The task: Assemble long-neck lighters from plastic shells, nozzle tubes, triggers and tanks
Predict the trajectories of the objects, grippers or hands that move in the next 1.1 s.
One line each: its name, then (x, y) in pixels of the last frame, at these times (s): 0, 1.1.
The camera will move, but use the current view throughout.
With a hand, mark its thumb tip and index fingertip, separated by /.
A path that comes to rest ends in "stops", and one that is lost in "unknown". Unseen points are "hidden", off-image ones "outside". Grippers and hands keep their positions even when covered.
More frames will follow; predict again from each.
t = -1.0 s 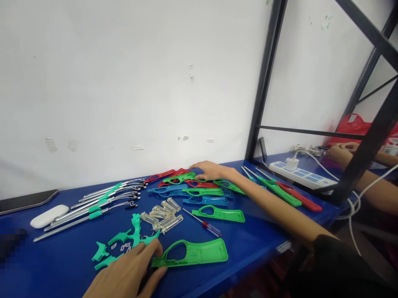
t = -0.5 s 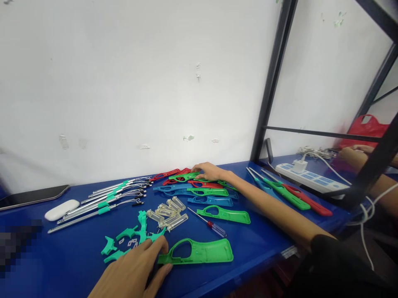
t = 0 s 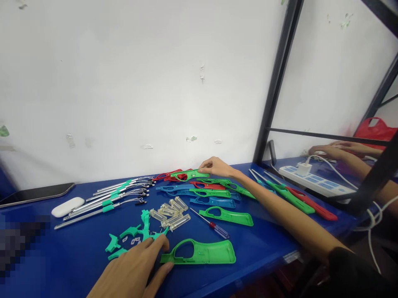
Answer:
green lighter shell half with slot: (190, 175) (146, 256)
left hand: (162, 256)/(166, 245) (141, 272)/(141, 244)
right hand: (197, 174)/(195, 169) (200, 262)/(193, 252)

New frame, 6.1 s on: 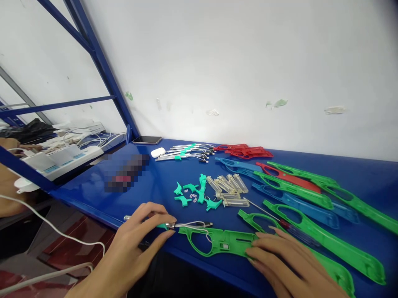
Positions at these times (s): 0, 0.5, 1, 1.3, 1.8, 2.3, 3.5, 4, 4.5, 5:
green lighter shell half with slot: (221, 241) (222, 241) (224, 240) (231, 240) stops
left hand: (170, 228)/(175, 224) (172, 228)/(182, 221) (196, 228)/(208, 224) (219, 242)/(229, 251) (213, 239)/(230, 251) (210, 235)/(224, 250) (202, 229)/(221, 248) (209, 232)/(228, 249) (218, 236)/(227, 247) (220, 232)/(222, 245)

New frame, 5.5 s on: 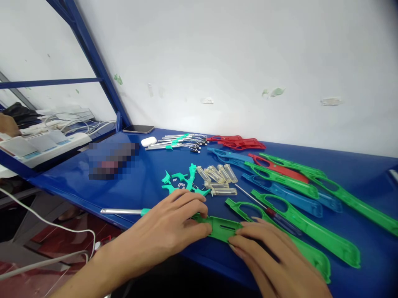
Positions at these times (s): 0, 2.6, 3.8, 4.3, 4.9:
green lighter shell half with slot: (214, 228) (190, 222) (199, 230) (220, 232) (210, 233)
left hand: (204, 223)/(208, 233) (193, 234)/(199, 245) (195, 233)/(203, 238) (190, 272)/(196, 275) (193, 232)/(201, 242)
right hand: (244, 245)/(229, 242) (177, 231)/(198, 267) (183, 196)/(204, 237) (178, 180)/(199, 224) (157, 202)/(184, 255)

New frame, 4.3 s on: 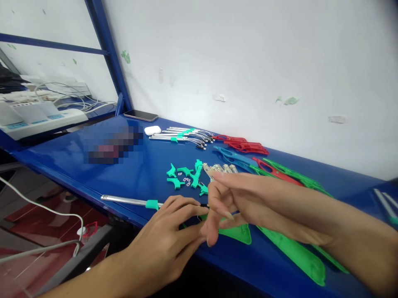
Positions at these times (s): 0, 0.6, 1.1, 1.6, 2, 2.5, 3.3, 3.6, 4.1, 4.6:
metal nozzle tube with teal collar and wires: (152, 204) (151, 204) (151, 206) (152, 205) (137, 205) (132, 202) (191, 187) (189, 180) (199, 186) (192, 197)
small clear fuel tank: hidden hidden hidden hidden (229, 194) (233, 189) (225, 197) (221, 201) hidden hidden
left hand: (192, 266)/(197, 270) (199, 228)/(207, 238) (205, 230)/(212, 240) (202, 222)/(217, 227) (223, 192)/(227, 203) (207, 195)/(214, 189) (189, 190)/(185, 196) (193, 179)/(182, 191) (201, 187)/(194, 198) (205, 178)/(199, 204)
right hand: (204, 174)/(226, 222) (182, 196)/(204, 252) (196, 177)/(223, 242) (208, 175)/(227, 221) (223, 202)/(211, 195) (233, 186)/(228, 189) (219, 197)/(214, 198) (215, 204)/(206, 198) (213, 210)/(206, 212) (216, 200)/(208, 199)

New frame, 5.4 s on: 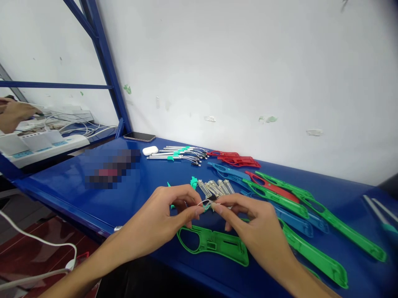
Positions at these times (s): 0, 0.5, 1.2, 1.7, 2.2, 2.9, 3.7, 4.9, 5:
metal nozzle tube with teal collar and wires: (174, 211) (174, 211) (129, 229) (128, 229) (131, 229) stops
left hand: (206, 208)/(202, 215) (206, 205)/(201, 213) (211, 213)/(212, 196) (207, 205)/(210, 199) (213, 216)/(212, 205) (208, 209)/(210, 204) (209, 209)/(212, 208) (211, 211)/(213, 214) (210, 210)/(213, 214)

